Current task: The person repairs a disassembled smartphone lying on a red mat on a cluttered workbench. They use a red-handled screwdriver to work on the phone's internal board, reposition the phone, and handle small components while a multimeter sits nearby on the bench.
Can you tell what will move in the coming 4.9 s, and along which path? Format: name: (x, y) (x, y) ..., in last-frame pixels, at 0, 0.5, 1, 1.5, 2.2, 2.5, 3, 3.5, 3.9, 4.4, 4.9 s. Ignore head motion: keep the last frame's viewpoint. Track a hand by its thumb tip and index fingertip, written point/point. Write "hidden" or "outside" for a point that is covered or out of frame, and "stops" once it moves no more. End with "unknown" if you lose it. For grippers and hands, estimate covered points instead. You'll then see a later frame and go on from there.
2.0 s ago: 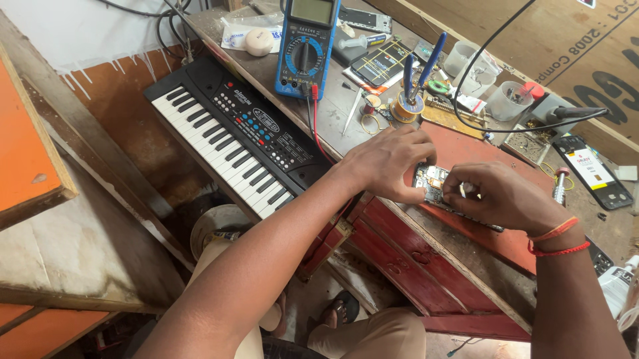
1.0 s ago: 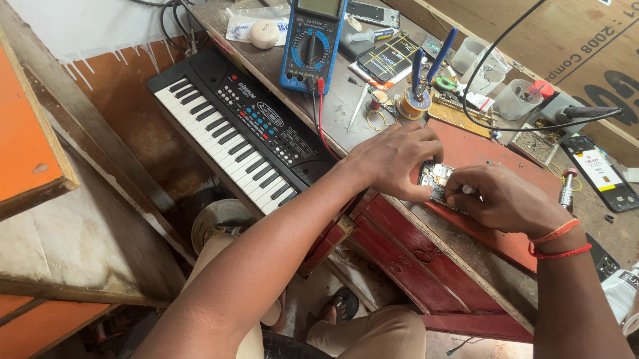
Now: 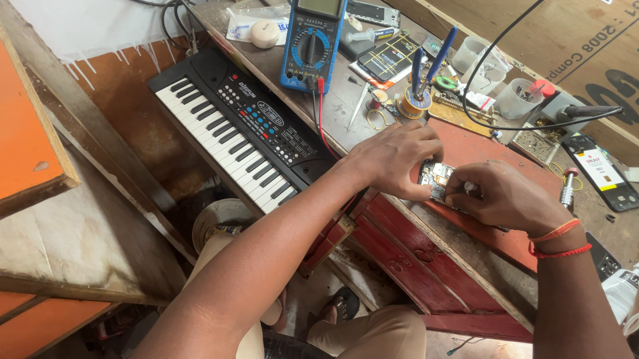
red-handled screwdriver: (466, 188) (469, 187) (493, 177) (466, 196) (490, 185) (494, 177) stops
right hand: (452, 201)/(451, 194) (458, 199)/(452, 191) (504, 157)/(514, 131) (471, 181)/(479, 165) (496, 176)/(524, 167) (507, 173)/(538, 164) (500, 169)/(538, 160) (505, 171)/(544, 158) stops

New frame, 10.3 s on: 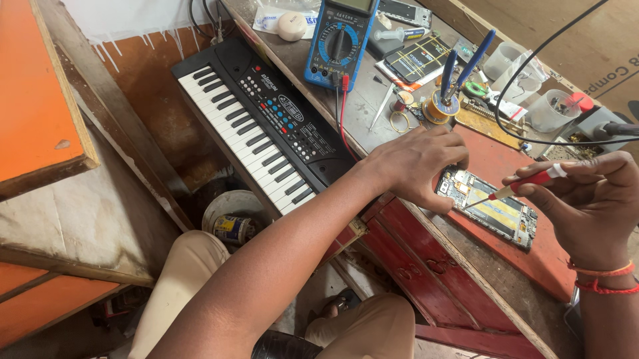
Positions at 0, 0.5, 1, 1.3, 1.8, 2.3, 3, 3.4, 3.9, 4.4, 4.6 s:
disassembled smartphone: (487, 206) (487, 206) (486, 206) (486, 206) (487, 206) (487, 207) (482, 208) (476, 205) (472, 206) (469, 205) (468, 202)
red-handled screwdriver: (512, 188) (511, 189) (512, 189) (516, 188) (515, 188) (515, 188) (499, 184) (487, 185) (484, 186) (475, 184) (482, 187)
left hand: (446, 202)/(454, 167) (446, 202)/(454, 167) (445, 203)/(453, 168) (446, 202)/(454, 167) (447, 202)/(454, 167) (446, 203)/(454, 168) (440, 203)/(452, 169) (434, 203)/(446, 168) stops
right hand: (527, 183)/(572, 171) (528, 183)/(574, 172) (527, 183)/(570, 171) (533, 181)/(578, 169) (531, 182)/(577, 169) (530, 182)/(574, 168) (511, 183)/(546, 168) (494, 191)/(521, 172) (491, 181)/(517, 170) (485, 173)/(497, 167) (495, 176)/(512, 170)

